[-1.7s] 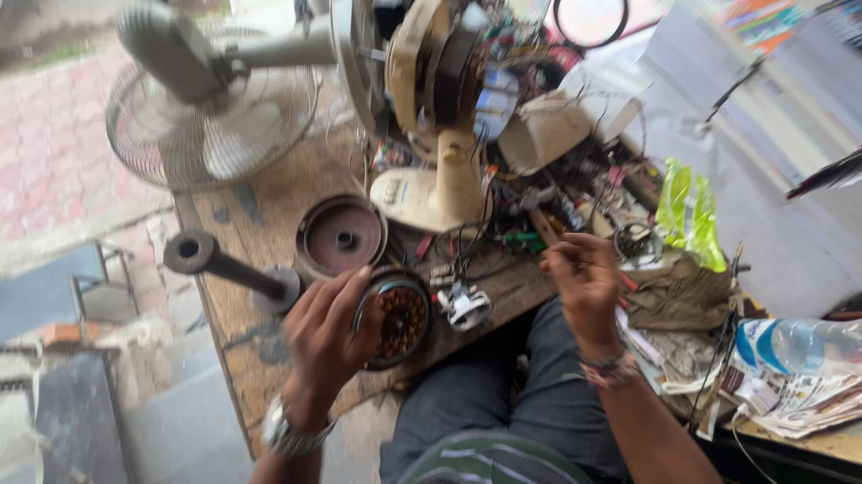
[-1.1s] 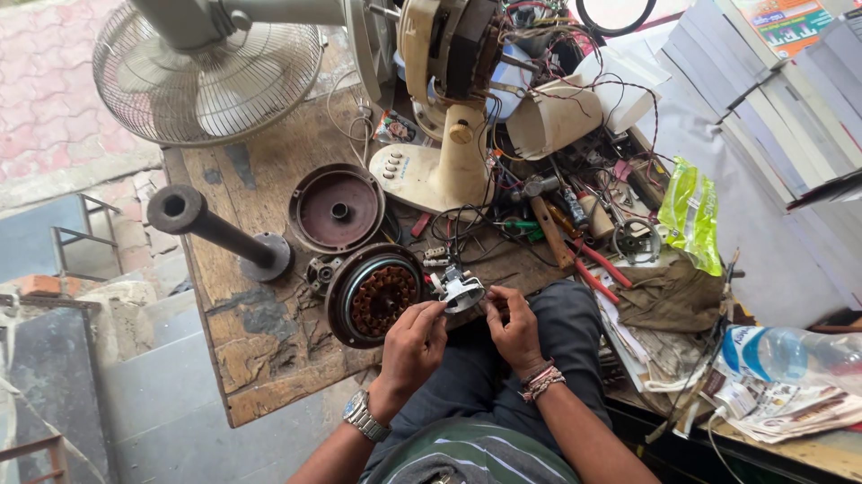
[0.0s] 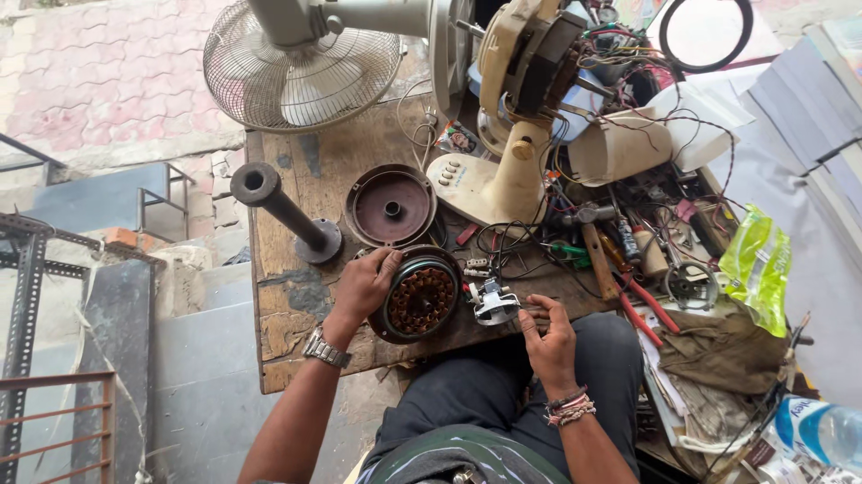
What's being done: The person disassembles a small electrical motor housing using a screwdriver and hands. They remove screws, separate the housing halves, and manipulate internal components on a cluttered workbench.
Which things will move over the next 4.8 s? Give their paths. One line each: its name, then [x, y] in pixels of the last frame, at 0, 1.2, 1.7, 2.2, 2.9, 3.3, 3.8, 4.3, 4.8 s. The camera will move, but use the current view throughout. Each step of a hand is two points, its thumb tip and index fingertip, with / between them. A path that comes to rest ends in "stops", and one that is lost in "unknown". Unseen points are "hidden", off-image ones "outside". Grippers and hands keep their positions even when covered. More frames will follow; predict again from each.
brown fan motor with copper windings: [416, 294] [395, 215] [388, 202] stops
small round silver motor housing: [494, 305] [494, 305] [494, 305] [485, 276] [491, 272] [499, 269] [538, 271] [524, 254] [528, 263]
left hand: [401, 253]/[398, 252] [374, 163]/[373, 171] [452, 266]/[453, 245] [485, 290]/[492, 267] [500, 300]/[484, 241] [501, 300]/[488, 238] [543, 300]/[522, 231] [530, 287]/[507, 221] [531, 292]/[510, 230]
right hand: [521, 312]/[530, 297] [531, 297]/[538, 286] [543, 345]/[528, 323] outside [620, 256]/[639, 237] [611, 251]/[611, 246] [607, 252]/[608, 252] [614, 263]/[622, 254] [601, 268]/[612, 255]

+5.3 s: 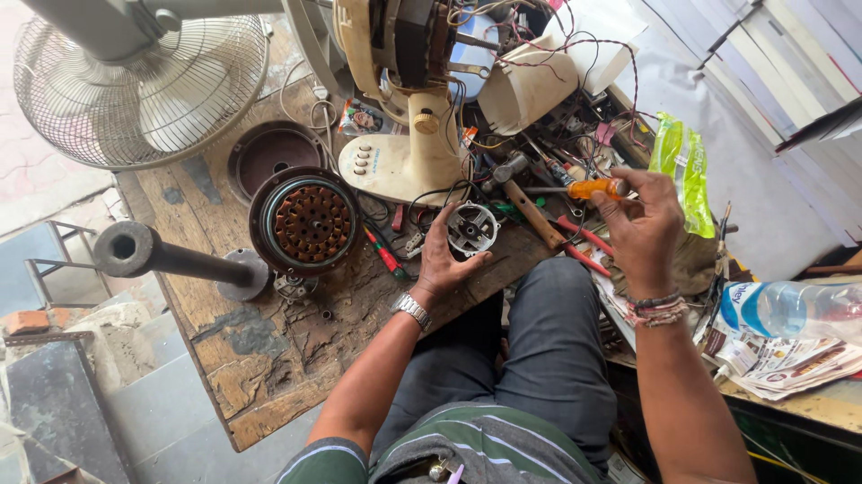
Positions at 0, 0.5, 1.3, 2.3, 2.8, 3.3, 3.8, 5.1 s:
orange-handled screwdriver: [582, 190] [530, 218] [507, 221] [493, 221] [510, 218] [503, 218] [496, 218] [485, 216]
right hand: [597, 195]/[612, 176] [521, 224]/[545, 178] [498, 226]/[524, 182] [487, 215]/[501, 198] [511, 176]/[495, 170] [493, 224]/[504, 214] [487, 222]/[489, 202] [492, 206]/[483, 186]

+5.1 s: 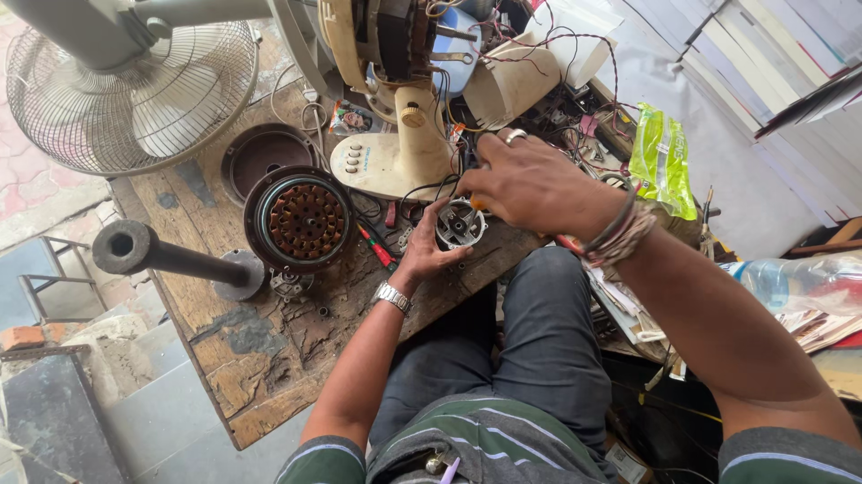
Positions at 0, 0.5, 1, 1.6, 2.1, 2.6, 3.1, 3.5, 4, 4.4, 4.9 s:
orange-handled screwdriver: [477, 203] [520, 178] [507, 201] [488, 181] [470, 185] [457, 177] [468, 188] [488, 175] [509, 169] [519, 185] [519, 185]
right hand: [483, 196]/[474, 177] [533, 179]/[527, 153] [516, 213]/[527, 200] [487, 184]/[489, 145] [460, 188]/[468, 153] [457, 187]/[457, 166] [462, 186]/[463, 162] [493, 178]/[488, 162] [521, 184]/[524, 176] [452, 226]/[459, 209] [452, 215]/[453, 210]

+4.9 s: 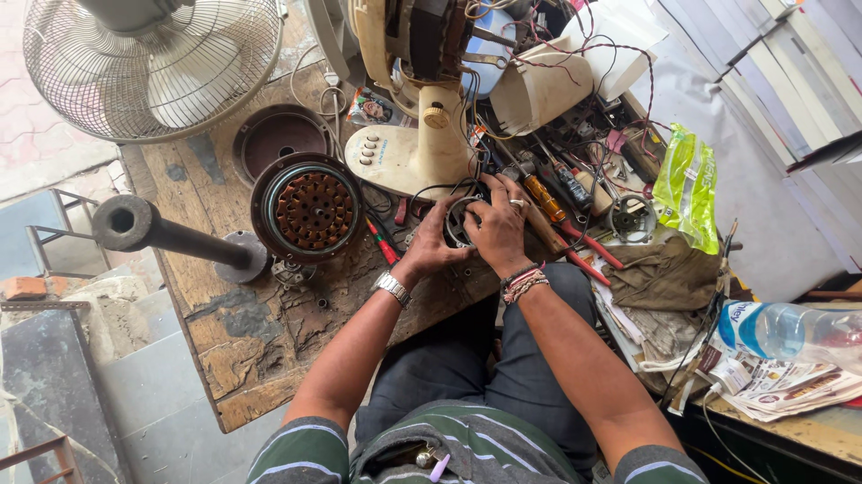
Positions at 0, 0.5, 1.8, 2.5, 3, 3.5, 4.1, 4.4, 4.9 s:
right hand: [468, 216]/[470, 211] [464, 227]/[475, 214] [475, 235]/[484, 231] stops

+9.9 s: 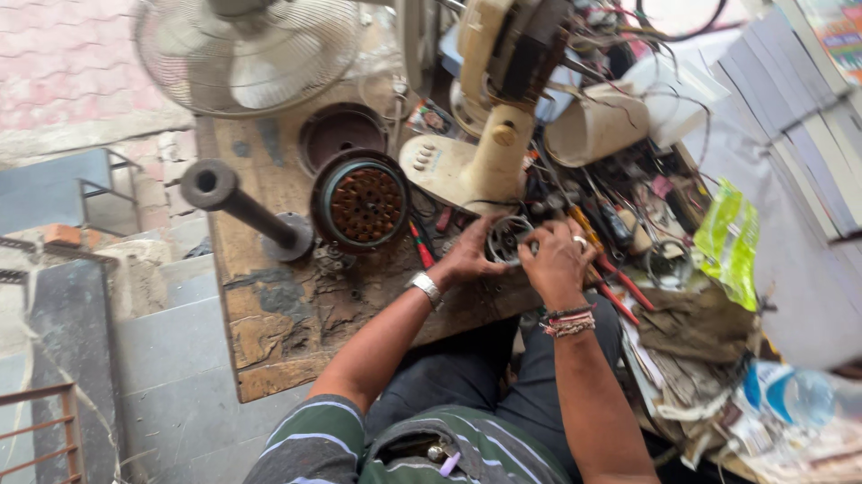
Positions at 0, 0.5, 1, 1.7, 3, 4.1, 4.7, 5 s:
right hand: [521, 248]/[527, 243] [495, 250]/[513, 238] [518, 261]/[533, 254] [503, 240]/[505, 233] [498, 245]/[504, 235] [496, 241]/[499, 233] [494, 241]/[497, 234] [503, 238]/[509, 229]

